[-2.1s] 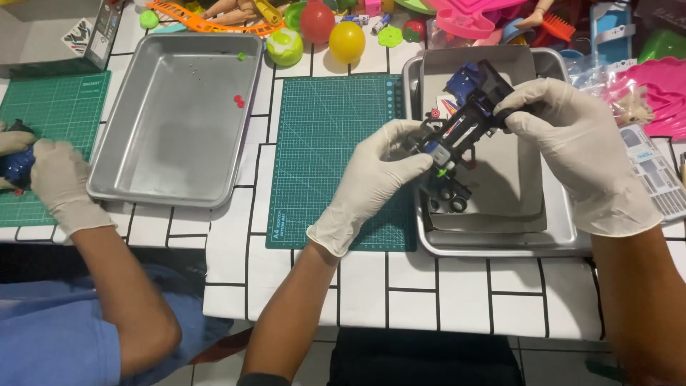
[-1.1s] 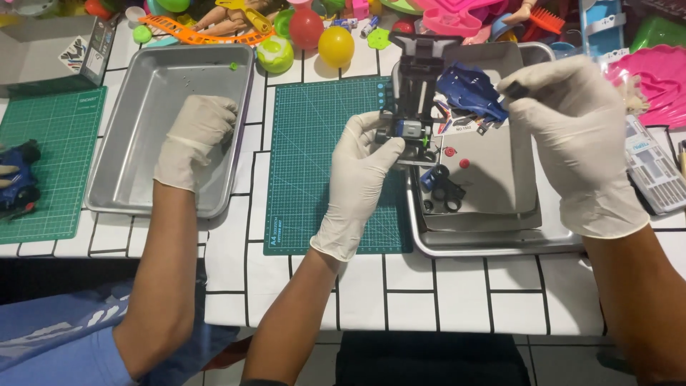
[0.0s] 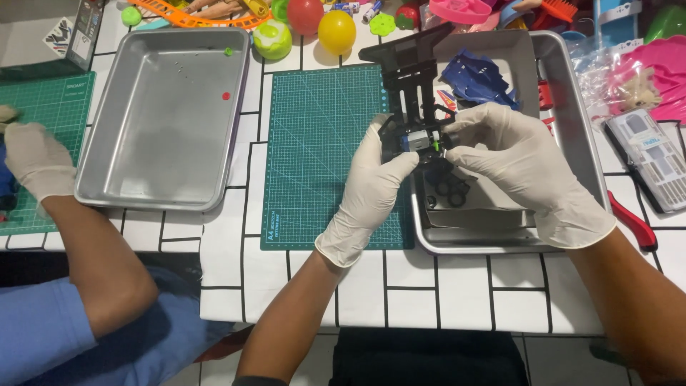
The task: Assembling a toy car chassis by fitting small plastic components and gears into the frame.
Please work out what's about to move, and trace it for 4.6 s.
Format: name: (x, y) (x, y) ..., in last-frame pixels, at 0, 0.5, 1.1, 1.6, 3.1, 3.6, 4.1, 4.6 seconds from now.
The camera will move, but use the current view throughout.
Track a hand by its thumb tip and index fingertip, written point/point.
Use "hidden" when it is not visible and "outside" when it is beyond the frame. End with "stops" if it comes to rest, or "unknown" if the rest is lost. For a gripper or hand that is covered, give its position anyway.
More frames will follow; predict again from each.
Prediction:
black toy car chassis: (415, 105) (412, 104) (412, 104) (414, 105) (416, 107) (403, 96) (398, 114) (405, 132)
small black wheel: (450, 140) (449, 139) (450, 138) (449, 139) (451, 140) (442, 126) hidden hidden
left hand: (416, 152)/(411, 119) (415, 151)/(410, 119) (415, 151)/(409, 116) (415, 152)/(407, 117) (415, 154)/(408, 124) (412, 142)/(395, 112) (409, 136)/(404, 122) (425, 145)/(429, 137)
right hand: (450, 156)/(451, 131) (447, 153)/(450, 130) (448, 152)/(450, 131) (447, 153)/(449, 134) (449, 155)/(454, 147) (447, 149)/(445, 111) (455, 135)/(461, 97) (425, 161)/(462, 92)

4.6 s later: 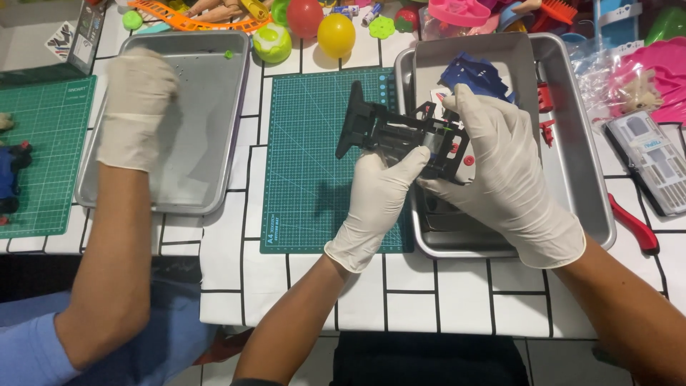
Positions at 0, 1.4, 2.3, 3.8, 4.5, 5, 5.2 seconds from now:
black toy car chassis: (405, 135) (398, 106) (415, 107) (419, 106) (420, 110) (420, 106) (419, 103)
left hand: (426, 148)/(430, 140) (398, 132)/(399, 110) (424, 150)/(419, 111) (426, 152)/(415, 109) (430, 156)/(419, 109) (429, 156)/(413, 108) (427, 157)/(399, 109)
right hand: (426, 164)/(463, 95) (452, 139)/(453, 107) (463, 136)/(458, 119) (461, 138)/(462, 119) (464, 133)/(464, 123) (464, 130)/(463, 118) (461, 135)/(461, 117)

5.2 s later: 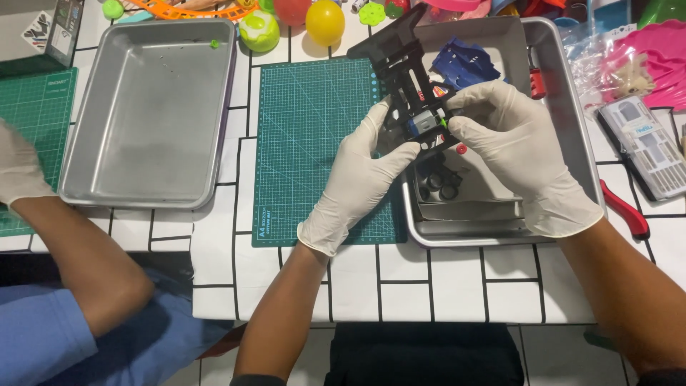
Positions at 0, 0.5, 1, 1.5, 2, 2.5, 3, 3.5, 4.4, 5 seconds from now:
black toy car chassis: (408, 91) (402, 106) (395, 118) (390, 127) (386, 124) (382, 122) (385, 125) (387, 126) (371, 113) (368, 111)
left hand: (417, 146)/(388, 98) (393, 122)/(402, 114) (401, 130)/(397, 125) (408, 131)/(406, 129) (404, 129)/(402, 119) (400, 126)/(400, 117) (403, 128)/(404, 121) (404, 129)/(402, 127) (377, 113)/(377, 109) (373, 109)/(374, 99)
right hand: (451, 123)/(451, 105) (445, 127)/(451, 107) (438, 134)/(444, 115) (434, 143)/(439, 125) (441, 136)/(437, 120) (443, 127)/(434, 111) (444, 131)/(433, 120) (443, 134)/(433, 101) (454, 134)/(450, 128) (441, 162)/(437, 147)

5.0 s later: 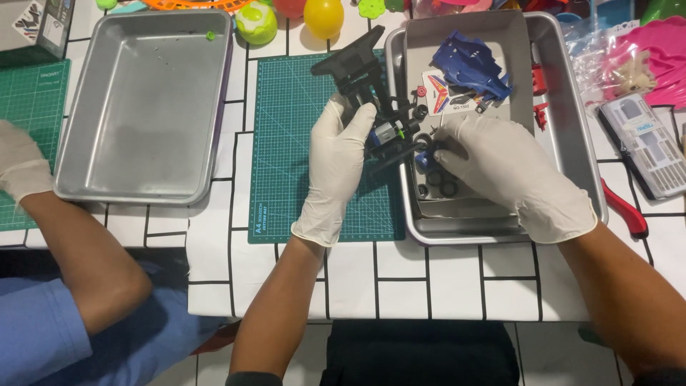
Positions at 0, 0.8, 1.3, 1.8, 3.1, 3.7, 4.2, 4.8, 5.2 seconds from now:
black toy car chassis: (370, 105) (384, 109) (385, 109) (397, 117) (390, 111) (395, 113) (392, 114) (400, 125) (403, 122)
small black wheel: (423, 142) (437, 126) (436, 123) (446, 114) (440, 123) (439, 139) (441, 149) (440, 176) (445, 169)
left hand: (374, 103)/(376, 93) (384, 112)/(380, 88) (388, 115)/(381, 96) (406, 130)/(390, 107) (394, 119)/(376, 86) (412, 131)/(356, 58) (437, 151)/(368, 56) (440, 173)/(399, 67) (442, 174)/(403, 73)
right hand: (443, 158)/(438, 143) (450, 128)/(440, 112) (433, 142)/(438, 108) (455, 124)/(447, 96) (447, 134)/(433, 99) (435, 150)/(442, 119) (425, 154)/(438, 123) (437, 190)/(435, 90) (442, 190)/(432, 97)

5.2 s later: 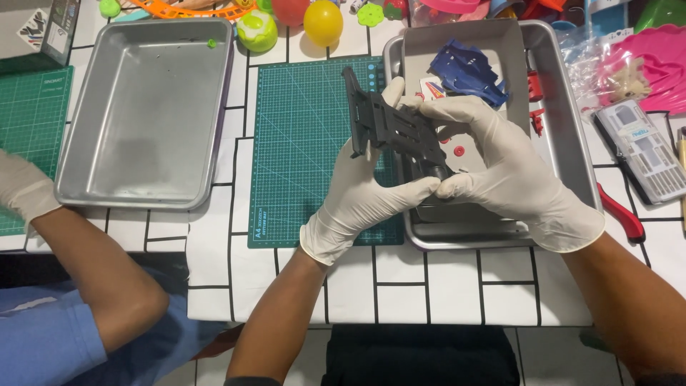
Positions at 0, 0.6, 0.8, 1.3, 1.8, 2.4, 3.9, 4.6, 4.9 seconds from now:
black toy car chassis: (399, 129) (401, 121) (402, 120) (402, 119) (403, 120) (402, 112) (399, 119) (335, 112) (324, 112)
small black wheel: (441, 175) (440, 167) (440, 167) (441, 166) (440, 164) (439, 159) (451, 127) (361, 58) (351, 66)
left hand: (437, 179)/(398, 81) (436, 177)/(412, 105) (439, 180)/(417, 107) (439, 177)/(413, 105) (438, 173)/(417, 107) (442, 173)/(407, 90) (394, 129)/(398, 119) (372, 122)/(380, 132) (318, 105)/(349, 86)
right hand: (438, 195)/(427, 105) (445, 168)/(427, 106) (446, 170)/(434, 110) (446, 169)/(432, 109) (448, 166)/(434, 114) (451, 156)/(434, 106) (479, 93)/(453, 87) (418, 165)/(415, 150) (429, 168)/(420, 168)

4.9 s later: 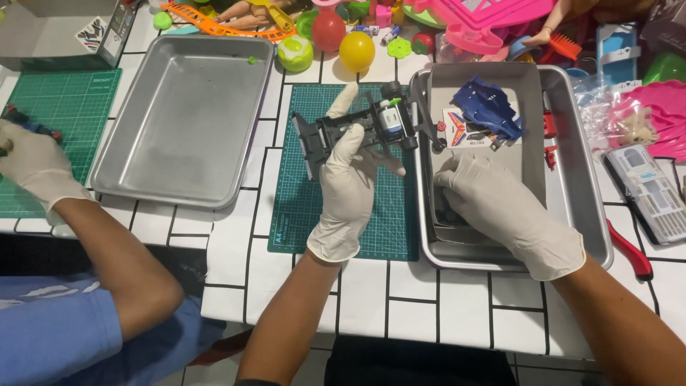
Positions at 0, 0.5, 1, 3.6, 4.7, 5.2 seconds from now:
black toy car chassis: (360, 129) (384, 138) (408, 149) (412, 156) (414, 151) (411, 158)
small black wheel: (390, 90) (401, 101) (422, 120) (438, 130) stops
small black wheel: hidden (486, 145) (470, 159) (468, 181) stops
left hand: (356, 122)/(386, 108) (416, 152)/(373, 90) (439, 161)/(414, 106) (463, 190)/(453, 154) (457, 185)/(447, 150) (401, 156)/(448, 171)
right hand: (446, 190)/(437, 190) (480, 149)/(484, 131) (461, 164)/(479, 147) (469, 188)/(468, 172) (466, 187)/(469, 170) (467, 182)/(474, 170)

